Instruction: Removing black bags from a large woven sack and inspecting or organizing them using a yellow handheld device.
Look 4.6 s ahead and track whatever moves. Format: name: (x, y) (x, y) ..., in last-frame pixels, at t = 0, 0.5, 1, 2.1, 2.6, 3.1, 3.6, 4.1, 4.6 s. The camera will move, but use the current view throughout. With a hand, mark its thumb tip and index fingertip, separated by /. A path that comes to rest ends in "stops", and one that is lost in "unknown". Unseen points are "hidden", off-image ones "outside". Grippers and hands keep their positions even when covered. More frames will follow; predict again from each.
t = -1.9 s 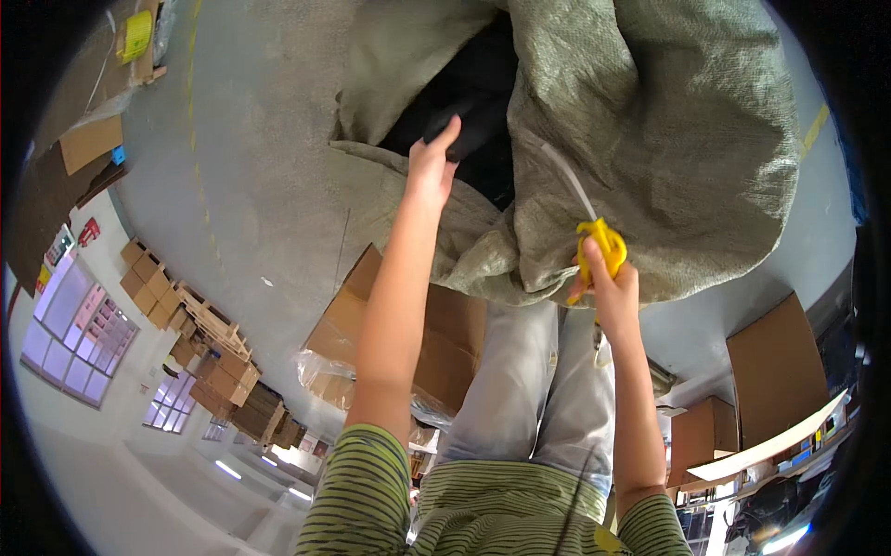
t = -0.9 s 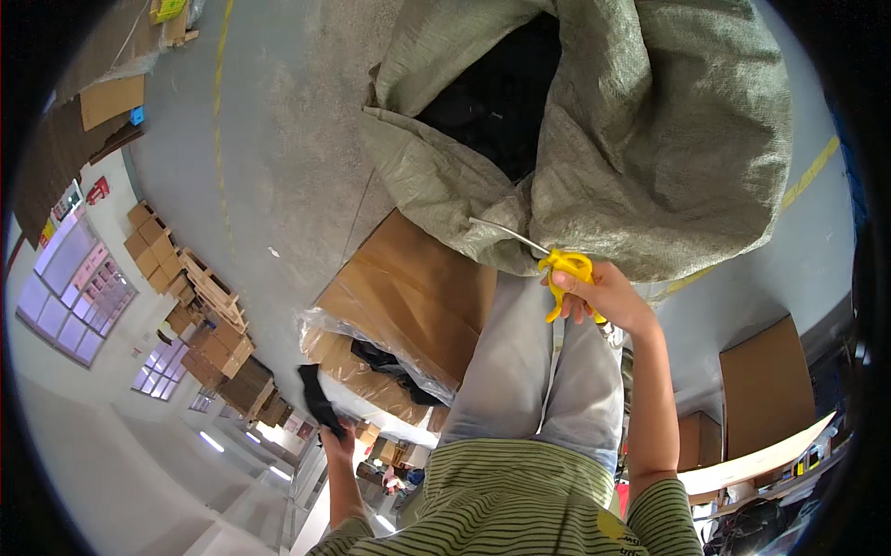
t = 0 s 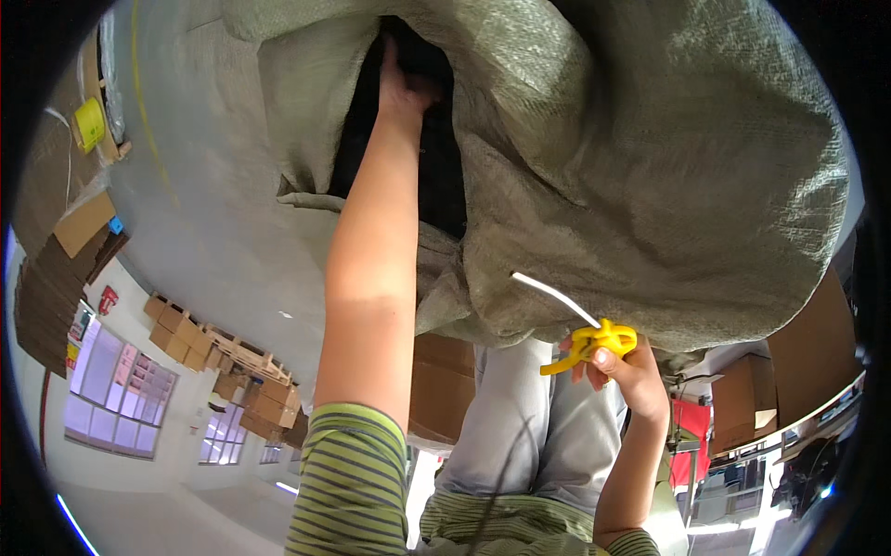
yellow air blow gun: (603, 342) (592, 288) (538, 302) (524, 336) (574, 300) (532, 312) (553, 322) (570, 310) (574, 310)
black fabric bag: hidden (376, 150) (353, 230) (403, 270) (346, 301) (373, 293) (388, 470) hidden hidden
left hand: (384, 36)/(420, 49) (373, 146)/(391, 137) (356, 238)/(353, 223) (362, 256)/(390, 215) (376, 305)/(342, 268) (351, 324)/(355, 291) (375, 481)/(378, 475) (389, 157)/(427, 150) (379, 117)/(400, 103)
right hand: (591, 353)/(573, 344) (569, 297)/(574, 309) (513, 325)/(546, 328) (505, 351)/(538, 362) (536, 321)/(558, 343) (509, 316)/(540, 334) (534, 334)/(554, 344) (554, 323)/(569, 330) (552, 318)/(562, 312)

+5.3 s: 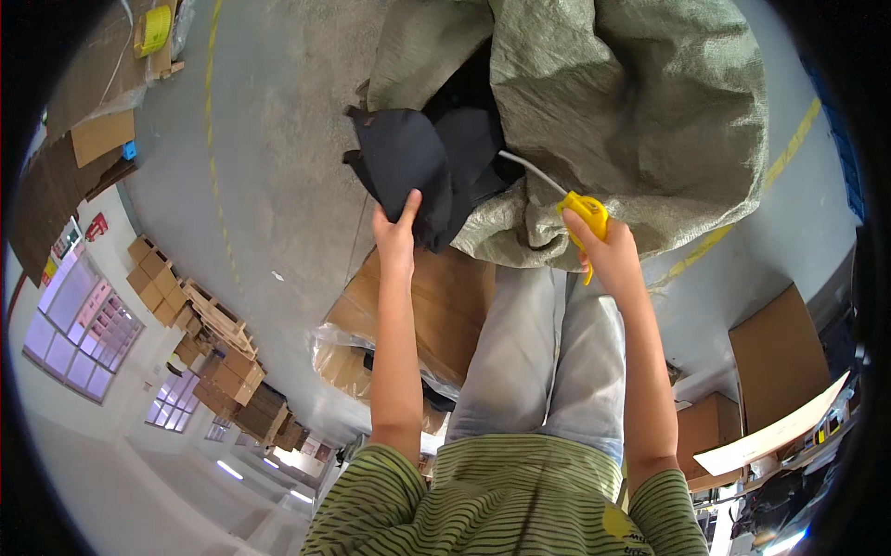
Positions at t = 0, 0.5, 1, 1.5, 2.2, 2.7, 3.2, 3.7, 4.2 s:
yellow air blow gun: (585, 215) (570, 243) (589, 223) (570, 247) (566, 249) (564, 276) (585, 268) (585, 264) (591, 243)
black fabric bag: (420, 170) (436, 159) (435, 163) (393, 177) (442, 273) (375, 419) hidden hidden hidden
left hand: (418, 190)/(406, 183) (416, 171)/(421, 161) (426, 169)/(429, 161) (396, 197)/(408, 190) (439, 248)/(451, 249) (371, 414)/(365, 413) (467, 142)/(489, 148) (496, 124)/(497, 140) (482, 133)/(438, 128)
right hand: (560, 227)/(574, 256) (563, 236)/(580, 262) (564, 237)/(585, 254) (563, 243)/(569, 266) (552, 253)/(570, 272) (549, 284)/(567, 299) (570, 274)/(576, 282) (573, 262)/(576, 270) (578, 241)/(575, 259)

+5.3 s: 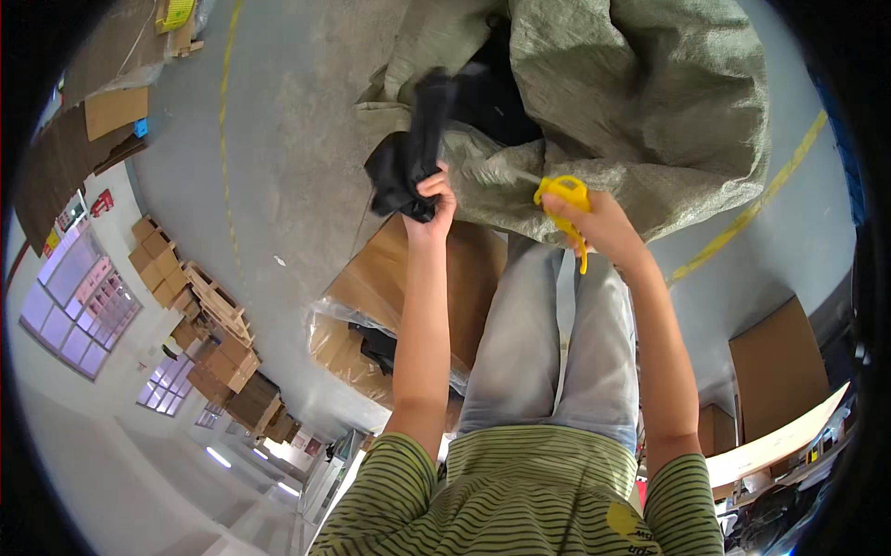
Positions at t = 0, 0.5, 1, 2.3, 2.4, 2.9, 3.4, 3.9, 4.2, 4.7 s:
yellow air blow gun: (564, 197) (571, 214) (583, 227) (575, 202) (567, 204) (592, 179) (581, 186) (586, 195) (618, 172) (581, 193)
black fabric bag: (412, 156) (415, 164) (352, 408) hidden hidden hidden hidden hidden hidden hidden
black fabric bag: hidden hidden hidden (442, 124) (436, 119) (441, 95) (443, 121) (411, 135) (437, 155) (445, 205)
left hand: (406, 164)/(416, 158) (395, 182)/(421, 175) (349, 401)/(333, 397) (429, 106)/(415, 115) (441, 109)/(425, 109) (417, 77)/(415, 79) (405, 108)/(424, 121) (433, 126)/(432, 130) (444, 138)/(454, 147) (444, 192)/(433, 189)
right hand: (543, 202)/(563, 228) (551, 216)/(572, 240) (581, 235)/(589, 263) (562, 198)/(559, 222) (561, 202)/(558, 222) (569, 188)/(576, 205) (568, 189)/(587, 196) (578, 180)/(582, 203) (607, 165)/(602, 194) (562, 204)/(581, 230)

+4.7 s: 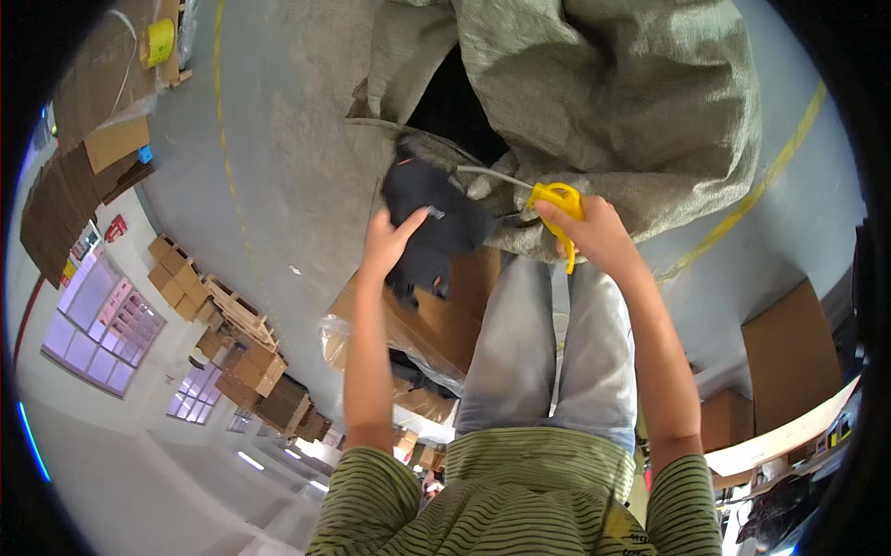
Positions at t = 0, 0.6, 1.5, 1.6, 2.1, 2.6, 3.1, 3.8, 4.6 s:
yellow air blow gun: (557, 203) (571, 236) (577, 216) (567, 219) (558, 199) (588, 214) (571, 217) (577, 225) (580, 225)
black fabric bag: hidden hidden (422, 110) (411, 117) (415, 150) (413, 180) (452, 198) (376, 417) hidden
left hand: (425, 211)/(417, 207) (407, 278)/(410, 280) (438, 116)/(425, 98) (416, 111)/(403, 104) (370, 133)/(401, 127) (414, 154)/(426, 138) (446, 177)/(450, 165) (369, 411)/(351, 392) (436, 123)/(411, 111)
right hand: (535, 219)/(561, 239) (554, 239)/(563, 258) (561, 210)/(558, 220) (555, 214)/(562, 227) (537, 208)/(566, 216) (573, 214)/(584, 235) (558, 205)/(574, 228) (560, 224)/(570, 247) (563, 222)/(563, 230)

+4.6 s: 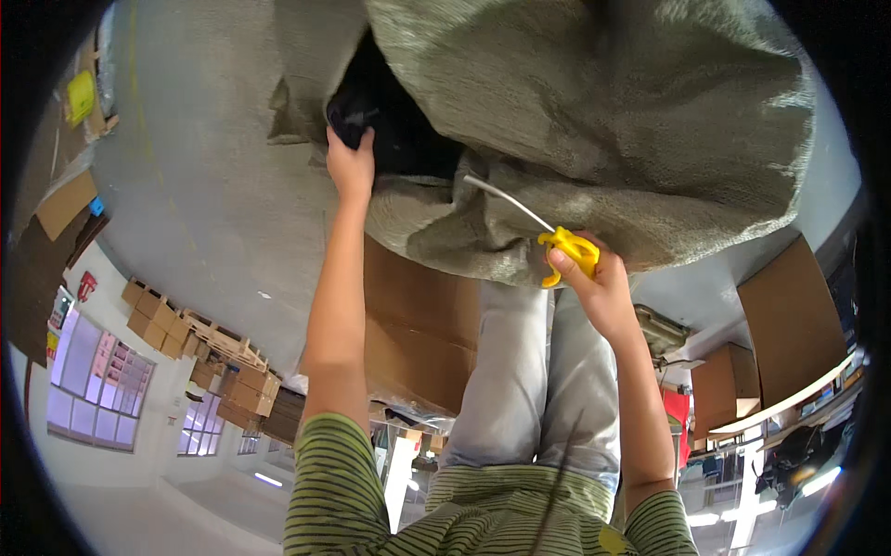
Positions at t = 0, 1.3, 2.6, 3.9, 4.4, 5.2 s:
yellow air blow gun: (572, 250) (572, 218) (560, 282) (588, 269) (570, 242) (548, 235)
black fabric bag: (354, 114) (385, 164) (357, 376) hidden hidden hidden
black fabric bag: hidden hidden hidden hidden (376, 131) (335, 157)
left hand: (370, 127)/(338, 117) (319, 156)/(341, 151) (322, 354)/(300, 341) (366, 80)/(380, 68) (349, 153)/(324, 163) (301, 176)/(296, 166)
right hand: (551, 252)/(551, 255) (541, 233)/(569, 238) (543, 297)/(563, 302) (572, 276)/(576, 269) (552, 249)/(561, 266) (537, 227)/(561, 237)

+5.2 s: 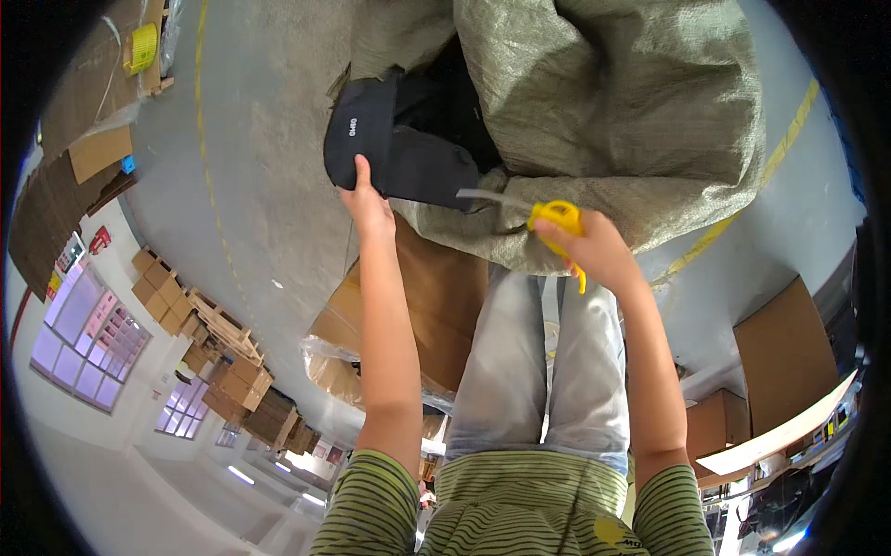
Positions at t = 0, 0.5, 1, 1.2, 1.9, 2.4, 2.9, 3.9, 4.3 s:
yellow air blow gun: (557, 222) (560, 190) (546, 220) (528, 196) (558, 70) (758, 158) (713, 185) (620, 298) (634, 306)
large green woven sack: (560, 125) (560, 125) (560, 125) (560, 125) (558, 130) (583, 152) (604, 135) (589, 155) (589, 155)
black fabric bag: (393, 145) (381, 196) (323, 371) (347, 420) hidden hidden hidden hidden hidden
black fabric bag: hidden hidden hidden hidden hidden hidden (626, 147) (495, 159) (473, 153)
left hand: (364, 152)/(356, 147) (392, 191)/(412, 185) (319, 370)/(330, 365) (339, 427)/(324, 429) (620, 310)/(636, 284) (681, 270)/(679, 259) (653, 152)/(634, 136) (461, 152)/(438, 147) (431, 144)/(418, 143)
right hand: (548, 212)/(567, 228) (521, 225)/(543, 242) (526, 227)/(543, 253) (515, 198)/(526, 221) (552, 54)/(560, 69) (762, 136)/(754, 156) (729, 166)/(693, 177) (605, 301)/(604, 323) (621, 305)/(615, 330)

